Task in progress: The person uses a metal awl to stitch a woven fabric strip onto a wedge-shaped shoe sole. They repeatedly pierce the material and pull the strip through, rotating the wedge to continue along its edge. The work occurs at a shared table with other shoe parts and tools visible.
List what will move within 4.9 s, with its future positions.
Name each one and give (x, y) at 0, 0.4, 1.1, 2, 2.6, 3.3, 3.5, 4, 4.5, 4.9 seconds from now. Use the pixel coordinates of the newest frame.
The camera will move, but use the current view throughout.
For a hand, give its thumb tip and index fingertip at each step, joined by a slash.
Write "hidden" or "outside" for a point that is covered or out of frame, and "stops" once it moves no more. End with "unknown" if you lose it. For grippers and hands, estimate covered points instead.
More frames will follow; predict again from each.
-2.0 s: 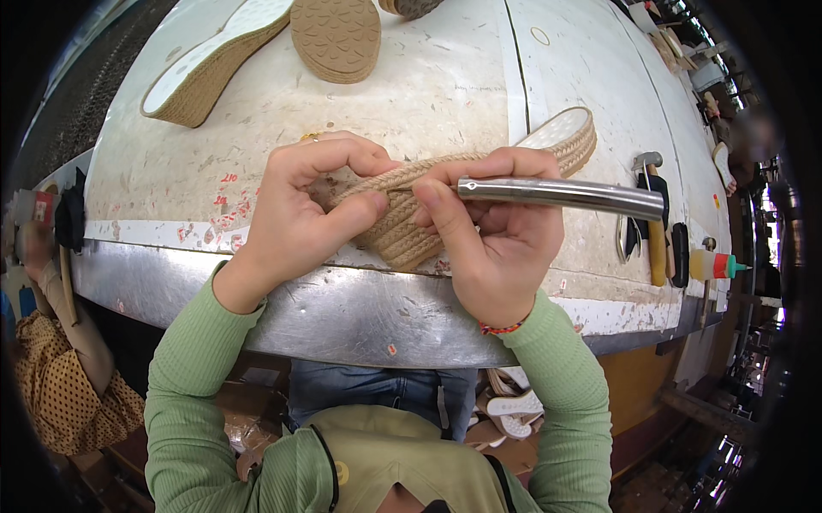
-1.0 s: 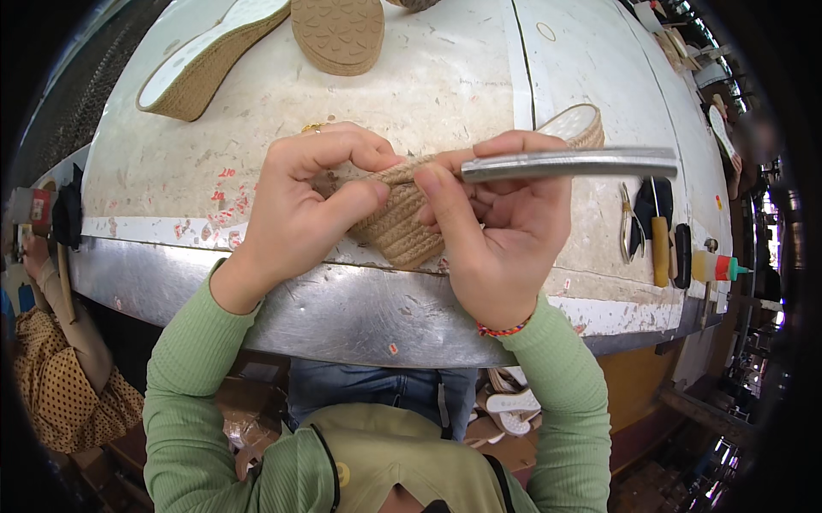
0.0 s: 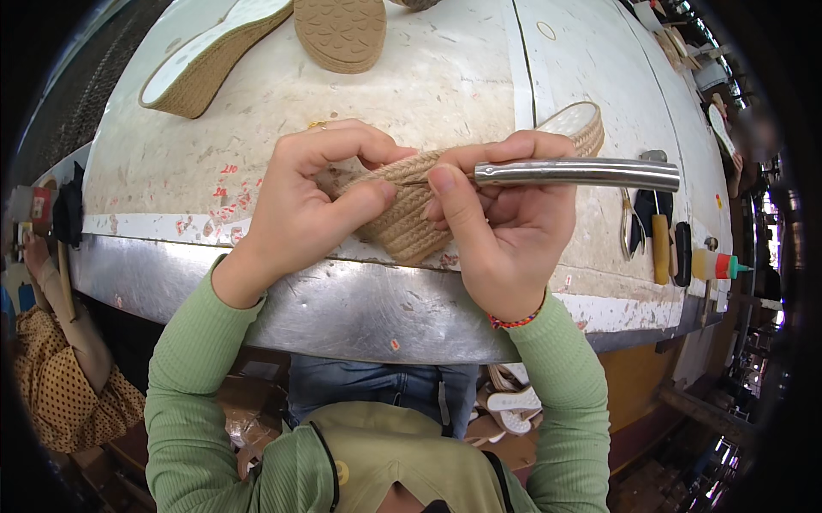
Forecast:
jute-braid wrapped wedge sole: (416, 198) (417, 197) (423, 193) (474, 184) (466, 175) (432, 125) (419, 117) (413, 130) (404, 128) (401, 130)
steel-handled awl: (548, 171) (547, 166) (552, 144) (615, 199) (610, 208) stops
wooden-handled awl: (660, 227) (660, 227) (660, 227) (660, 227) (655, 216) (475, 322) (439, 348) (438, 349) (430, 351) (439, 356)
left hand: (381, 192)/(403, 164) (383, 189)/(402, 165) (378, 166)/(409, 160) (457, 143)/(454, 120) (520, 145)/(475, 113) (397, 54)/(459, 81) (379, 46)/(448, 77) (370, 45)/(445, 71) (345, 46)/(426, 69) (348, 51)/(435, 80)
right hand: (440, 181)/(495, 147) (437, 176)/(492, 140) (450, 166)/(495, 126) (586, 226)/(597, 209) (650, 221)/(663, 218) (443, 338)/(462, 275) (426, 363)/(435, 293) (426, 367)/(422, 302) (411, 367)/(425, 301) (421, 361)/(428, 294)

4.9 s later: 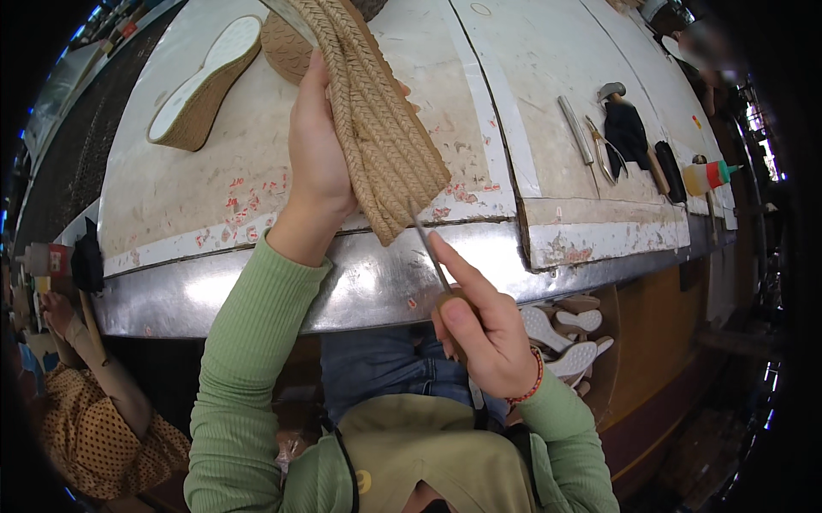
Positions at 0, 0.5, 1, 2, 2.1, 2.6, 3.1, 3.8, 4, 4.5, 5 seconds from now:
jute-braid wrapped wedge sole: (370, 115) (372, 114) (368, 110) (356, 109) (354, 109) (351, 108) (350, 108) (348, 108) (347, 109) (354, 106) (353, 104)
wooden-handled awl: (450, 295) (429, 291) (437, 290) (427, 280) (429, 279) (429, 277) (448, 290) (428, 281) (425, 285) (438, 274) (436, 273)
left hand: (313, 64)/(386, 70) (311, 67)/(384, 70) (301, 68)/(370, 67) (305, 65)/(369, 71) (305, 71)/(366, 71) (294, 71)/(355, 70) (297, 67)/(358, 68) (294, 70)/(363, 75) (289, 77)/(354, 72) (302, 68)/(371, 67) (299, 70)/(370, 69)
right hand: (437, 312)/(429, 249) (419, 305)/(412, 241) (417, 302)/(417, 235) (405, 286)/(423, 286) (405, 283)/(427, 282) (403, 280)/(429, 276) (423, 294)/(450, 288) (405, 287)/(429, 285) (398, 294)/(423, 288) (419, 287)/(431, 292) (413, 282)/(431, 281)

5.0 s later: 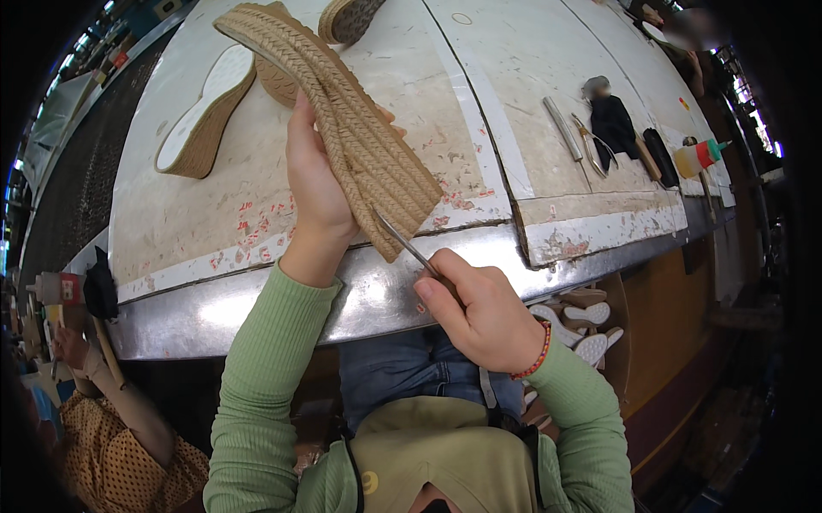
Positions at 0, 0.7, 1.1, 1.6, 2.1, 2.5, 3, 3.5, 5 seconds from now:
wooden-handled awl: (439, 277) (444, 283) (439, 273) (448, 268) (441, 279) (437, 270) (438, 281) (433, 270) (456, 292)
left hand: (296, 98)/(361, 92) (294, 100)/(359, 94) (294, 106)/(360, 98) (291, 103)/(357, 100) (294, 103)/(360, 97) (283, 112)/(344, 99) (290, 102)/(352, 98) stops
right hand: (419, 288)/(436, 286) (426, 301)/(443, 292) (422, 291)/(442, 283) (438, 291)/(462, 277) (423, 295)/(440, 289) (418, 294)/(444, 281) (420, 298)/(437, 291) (420, 287)/(439, 281) (436, 308)/(453, 305)

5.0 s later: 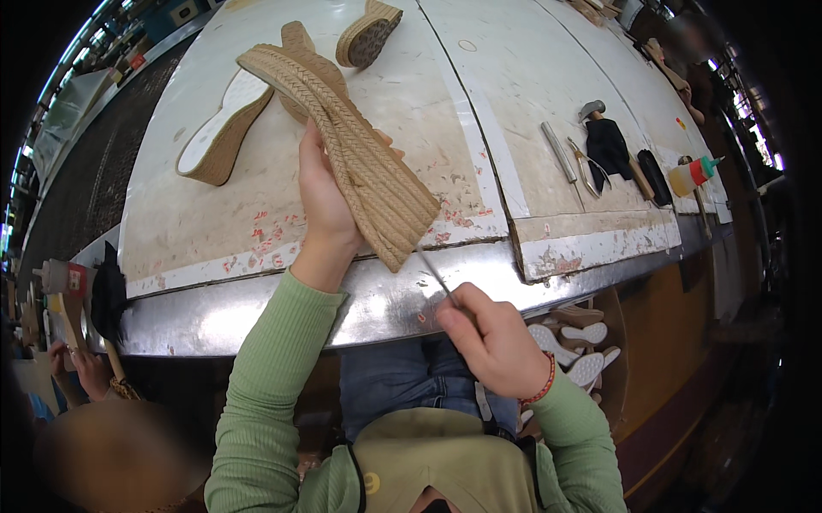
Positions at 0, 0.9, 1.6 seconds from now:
wooden-handled awl: (455, 301) (425, 287) (426, 288)
right hand: (436, 315)/(452, 314) (410, 290)/(418, 293) (407, 296)/(422, 294)

